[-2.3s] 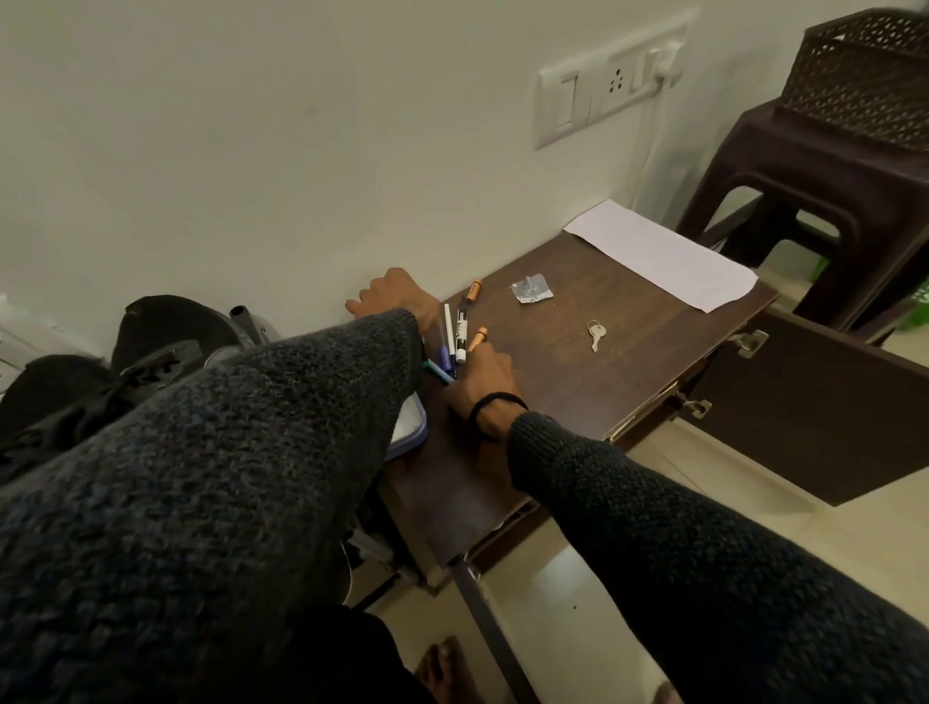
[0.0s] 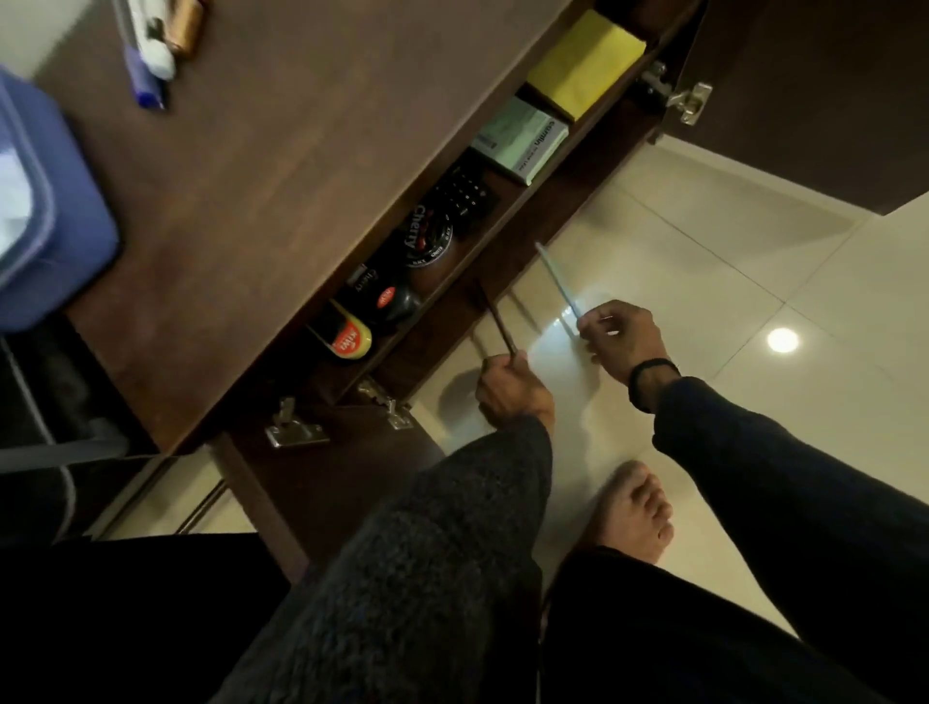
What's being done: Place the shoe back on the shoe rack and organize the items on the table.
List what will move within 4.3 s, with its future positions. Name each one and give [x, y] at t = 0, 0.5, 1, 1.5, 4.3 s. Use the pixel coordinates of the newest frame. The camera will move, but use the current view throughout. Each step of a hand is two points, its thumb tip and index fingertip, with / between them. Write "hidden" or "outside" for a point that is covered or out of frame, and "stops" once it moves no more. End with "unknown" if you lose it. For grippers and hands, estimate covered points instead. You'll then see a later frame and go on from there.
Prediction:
light blue pen: [559, 282] [492, 312] [432, 339] stops

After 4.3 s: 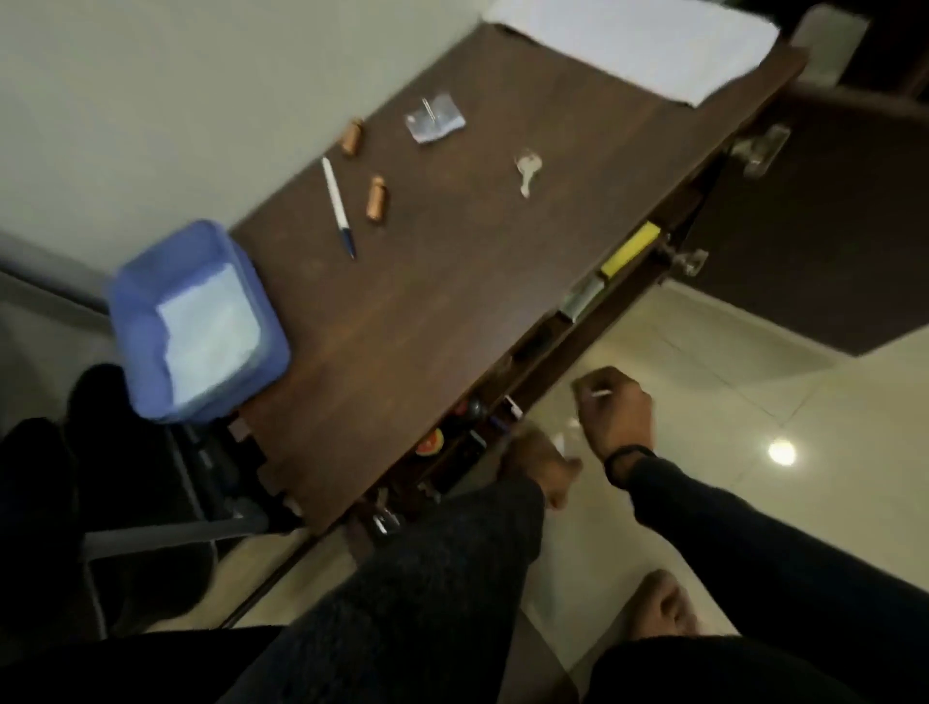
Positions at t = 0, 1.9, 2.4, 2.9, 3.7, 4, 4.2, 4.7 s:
white pen with dark cap: [338, 208] [642, 457] hidden hidden hidden hidden hidden hidden
silver key: [527, 171] [703, 366] [614, 366] [558, 365] stops
copper-colored battery: [377, 199] [377, 199] [377, 199] [377, 199] [377, 199] [385, 181] [447, 197] [519, 294]
silver pill blister pack: [434, 119] [434, 119] [434, 119] [434, 119] [434, 119] [441, 139] [491, 141] [689, 295]
left hand: [575, 457]/[552, 472] [649, 498]/[652, 521] unknown
right hand: [577, 382]/[582, 392] [700, 341]/[708, 341] unknown

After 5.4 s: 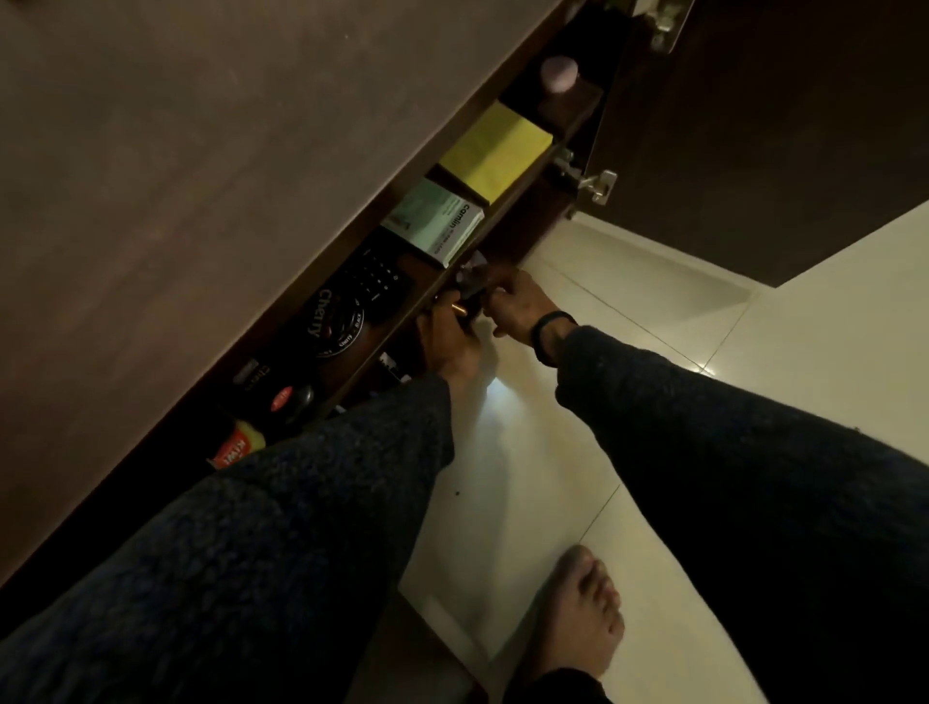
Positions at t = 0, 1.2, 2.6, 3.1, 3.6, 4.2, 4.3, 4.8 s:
copper-colored battery: outside outside [674, 361] [542, 288] [477, 264] [517, 236] [517, 236] hidden
white paper slip: outside outside [894, 64] [638, 272] [543, 205] stops
brown cabinet door: [762, 131] [762, 131] [762, 131] [762, 131] [762, 131] [762, 131] [762, 131] [789, 111]
left hand: [465, 324]/[460, 298] [597, 231]/[491, 340] [643, 412]/[661, 421] [550, 312]/[558, 322] [490, 324]/[489, 263] [668, 253]/[673, 243] [786, 236]/[782, 205] outside
right hand: [482, 295]/[469, 282] outside [904, 342]/[888, 296] [679, 361]/[685, 356] [528, 237]/[540, 236] [751, 232]/[749, 228] outside outside

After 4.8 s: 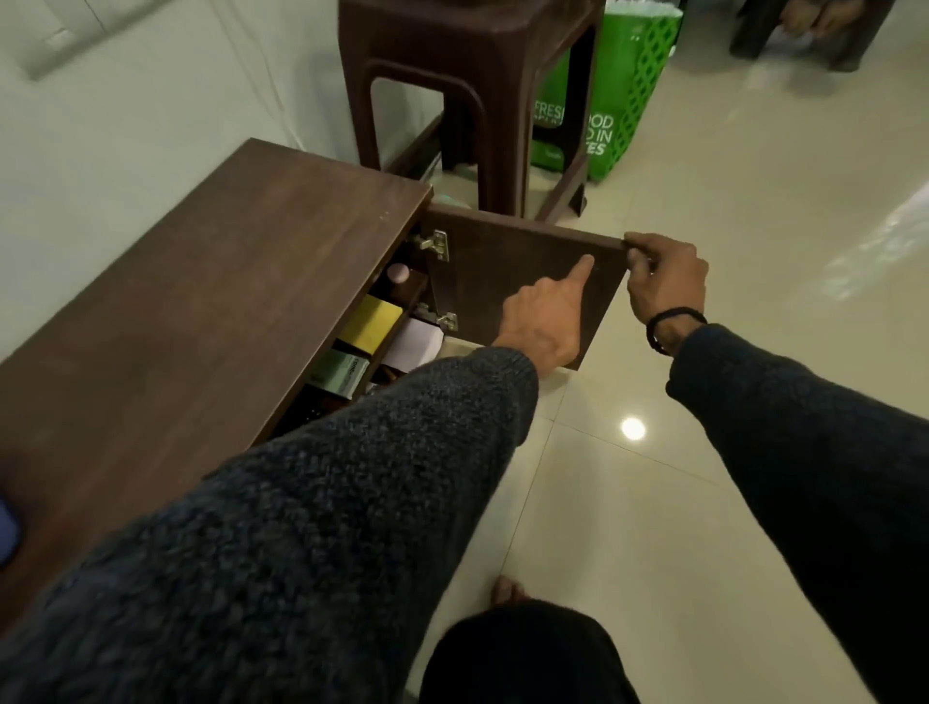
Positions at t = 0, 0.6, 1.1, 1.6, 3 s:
brown cabinet door: [520, 276] [427, 327] [356, 326] [327, 380] [327, 380]
brown cabinet door: hidden hidden outside outside [240, 583]
left hand: [559, 315]/[585, 245] [431, 402]/[446, 376] [319, 440]/[323, 366] outside [74, 581]/[37, 530]
right hand: [638, 253]/[629, 240] [443, 393]/[450, 392] [331, 434]/[319, 391] outside [97, 494]/[124, 485]

